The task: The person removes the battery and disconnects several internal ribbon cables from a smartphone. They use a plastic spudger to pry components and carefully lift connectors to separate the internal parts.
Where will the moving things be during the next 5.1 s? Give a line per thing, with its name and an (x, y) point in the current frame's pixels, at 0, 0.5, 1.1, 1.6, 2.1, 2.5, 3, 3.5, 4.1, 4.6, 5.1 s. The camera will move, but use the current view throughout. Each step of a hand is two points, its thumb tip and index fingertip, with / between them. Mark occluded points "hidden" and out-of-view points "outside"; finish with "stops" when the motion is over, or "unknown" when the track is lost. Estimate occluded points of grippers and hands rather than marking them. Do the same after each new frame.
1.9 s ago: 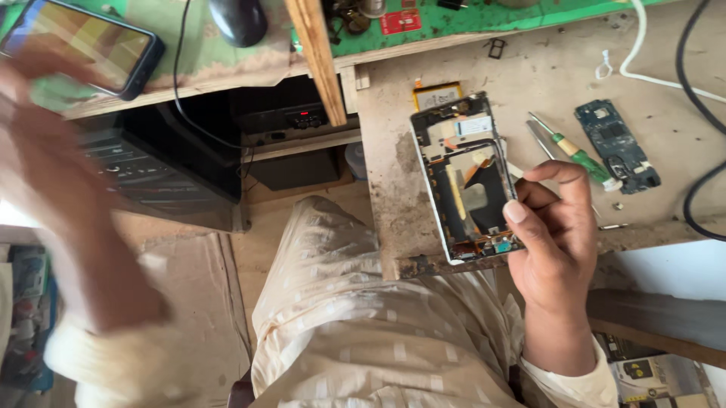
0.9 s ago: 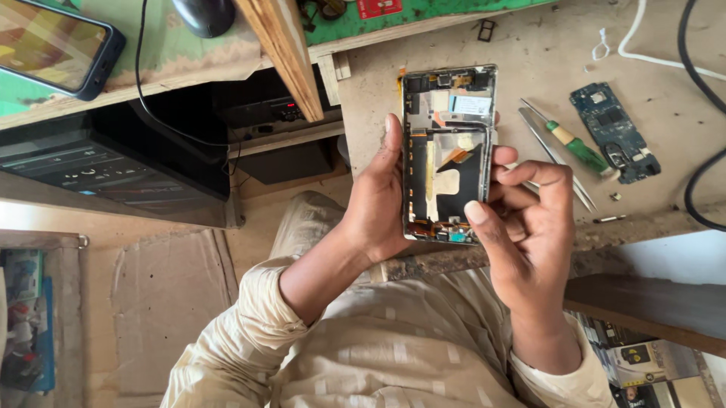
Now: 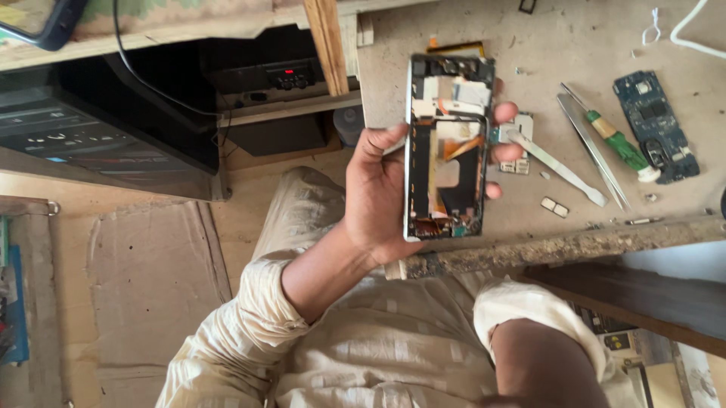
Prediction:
small teal circuit board: (459, 228) (450, 247) (451, 246) (452, 243) (452, 240) (452, 237) stops
left hand: (401, 119)/(481, 107) (402, 119)/(492, 121) (396, 122)/(479, 132) (403, 124)/(473, 129) (410, 126)/(484, 136) (406, 123)/(481, 138) (396, 121)/(470, 124) (395, 124)/(470, 124) (394, 125)/(473, 123) (404, 130)/(478, 134) (407, 128)/(478, 125)
right hand: (517, 386)/(568, 384) (544, 210)/(558, 196) (509, 205)/(510, 199) (420, 230)/(433, 206) (417, 213)/(432, 196) (490, 199)/(499, 193) (467, 229)/(473, 215) (473, 226)/(477, 209) (483, 227)/(480, 213) (479, 253)/(484, 228) (479, 245)/(484, 223)

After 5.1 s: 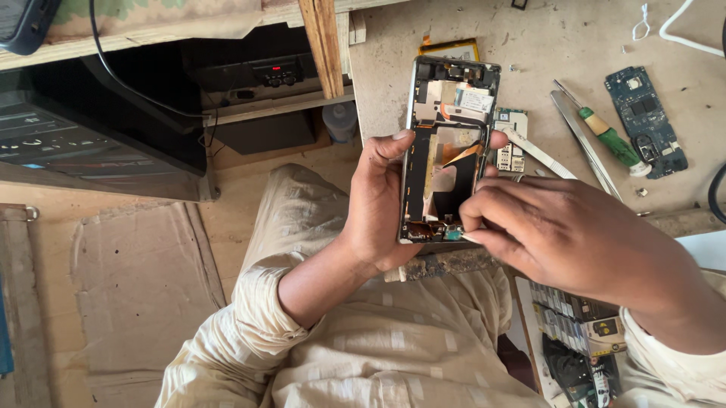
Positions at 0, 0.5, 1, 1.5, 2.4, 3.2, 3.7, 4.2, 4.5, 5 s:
opened smartphone chassis: (450, 151) (451, 150) (455, 155) (455, 171) (460, 170) (468, 168) (456, 143) (458, 145) (454, 140) (453, 134)
small teal circuit board: (454, 235) (463, 226) (472, 229) hidden hidden (472, 249) (482, 236) (479, 229) (477, 225) (475, 220)
left hand: (403, 129)/(474, 125) (408, 123)/(482, 117) (463, 195)/(407, 83) (467, 252)/(407, 78) (466, 255)/(468, 106) (464, 259)/(481, 107) (439, 249)/(479, 99) (440, 246)/(482, 117) (445, 237)/(480, 106) (446, 234)/(477, 101)
right hand: (477, 245)/(482, 223) (476, 222)/(481, 207) (493, 216)/(495, 206) (491, 237)/(483, 227) (510, 252)/(495, 233) (496, 240)/(489, 236) (509, 227)/(498, 215) (502, 247)/(488, 217) (476, 224)/(478, 206) (487, 222)/(499, 210)

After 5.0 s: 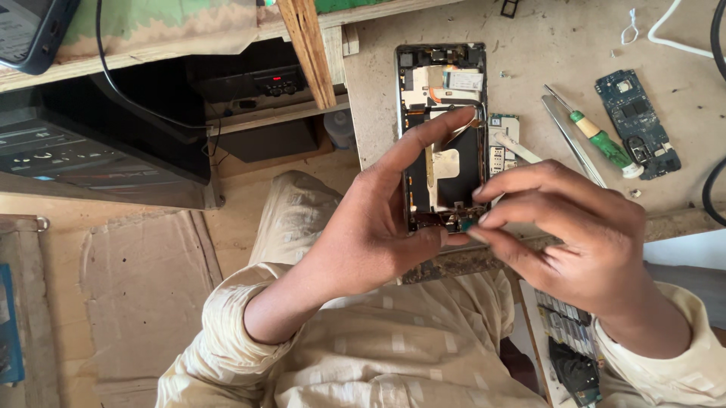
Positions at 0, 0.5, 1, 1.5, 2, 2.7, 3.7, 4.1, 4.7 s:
opened smartphone chassis: (442, 141) (436, 139) (436, 142) (441, 145) (439, 143) (416, 131) (405, 132) stops
small teal circuit board: (467, 223) (461, 221) (455, 218) (480, 208) (516, 183) (516, 181) (477, 189) (464, 191) (506, 200)
left hand: (438, 238)/(464, 108) (436, 235)/(454, 104) (447, 235)/(449, 101) (442, 240)/(448, 102) (435, 234)/(455, 99) (406, 221)/(429, 112) (399, 219)/(407, 105) (401, 218)/(411, 108) (402, 218)/(416, 109)
right hand: (479, 225)/(490, 213) (476, 222)/(469, 208) (470, 229)/(464, 205) (498, 203)/(497, 197) (531, 183)/(527, 167) (532, 169)/(529, 166) (471, 196)/(480, 183) (479, 203)/(488, 189) (527, 214)/(537, 204)

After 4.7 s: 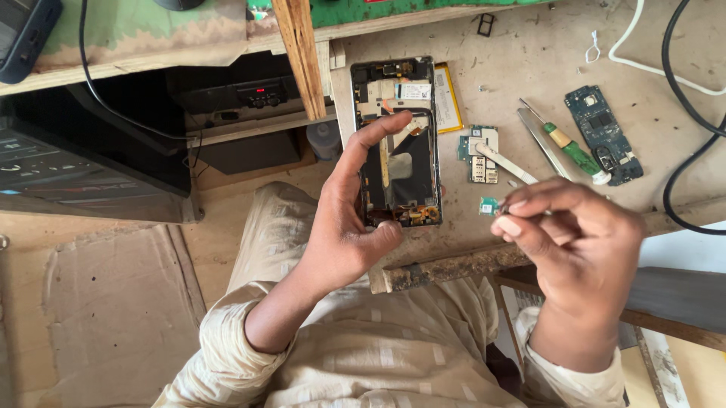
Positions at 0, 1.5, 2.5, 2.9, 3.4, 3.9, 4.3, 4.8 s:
small teal circuit board: (489, 206) (494, 214) (492, 197) (486, 202) (482, 204) (451, 204) hidden hidden
right hand: (508, 219)/(518, 210) (510, 216)/(528, 207) (503, 202)/(513, 204) (501, 204)/(507, 210) (498, 207)/(504, 209) (481, 206)/(493, 191) (447, 215)/(453, 195) (444, 212)/(450, 200)

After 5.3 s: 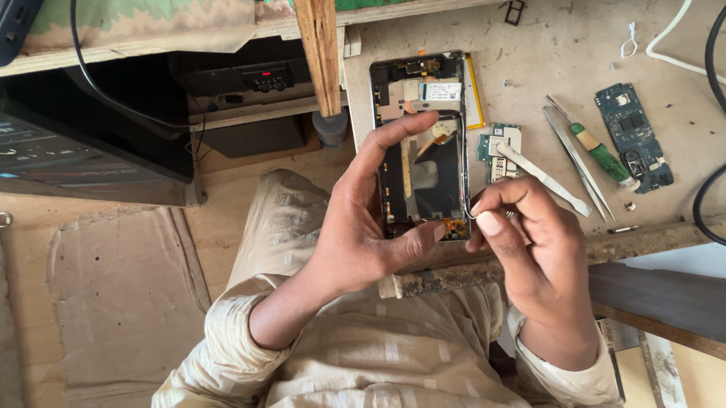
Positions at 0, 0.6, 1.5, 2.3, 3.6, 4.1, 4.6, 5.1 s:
opened smartphone chassis: (421, 147) (432, 147) (468, 152) (460, 148) (454, 143) (460, 154) (462, 167) (458, 165)
thin white antenna cable: (464, 187) (475, 192) (503, 182) (498, 179) (495, 176) hidden hidden hidden
left hand: (437, 231)/(424, 126) (439, 217)/(355, 75) (464, 194)/(460, 123) (460, 189)/(451, 122) (444, 190)/(460, 123) (439, 196)/(464, 123) (424, 196)/(440, 124) (416, 209)/(441, 122)
right hand: (486, 214)/(482, 209) (496, 221)/(497, 215) (500, 199)/(515, 202) (518, 210)/(527, 199) (522, 221)/(565, 196) (534, 207)/(575, 173) (491, 223)/(477, 201) (486, 208)/(487, 201)

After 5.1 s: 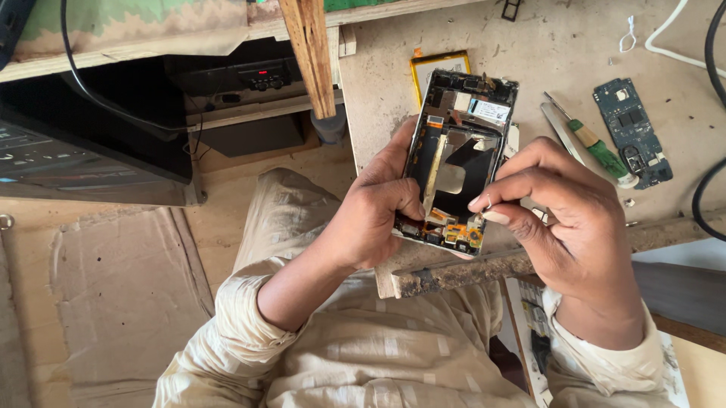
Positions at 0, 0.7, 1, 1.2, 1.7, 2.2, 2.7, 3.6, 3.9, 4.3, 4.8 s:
opened smartphone chassis: (456, 163) (455, 151) (455, 148) (454, 143) (451, 142) (453, 144) (460, 149) (462, 151) (455, 145) (446, 144) (441, 142)
thin white antenna cable: hidden (514, 166) (510, 168) (500, 170) (498, 183) (500, 186) hidden hidden (509, 183) (527, 172) hidden
left hand: (414, 208)/(438, 120) (425, 209)/(449, 104) (463, 201)/(447, 116) (465, 199)/(445, 108) (458, 204)/(446, 119) (459, 208)/(445, 121) (456, 204)/(439, 139) (449, 209)/(429, 134) (450, 206)/(428, 123) (457, 204)/(438, 132) (456, 201)/(432, 116)
right hand: (484, 208)/(484, 200) (512, 188)/(503, 188) (517, 184)/(503, 179) (531, 183)/(519, 165) (506, 210)/(519, 181) (511, 200)/(524, 190) (494, 200)/(505, 194) (494, 189)/(502, 191) (508, 203)/(508, 204) (518, 207)/(517, 209) (540, 197)/(565, 177)

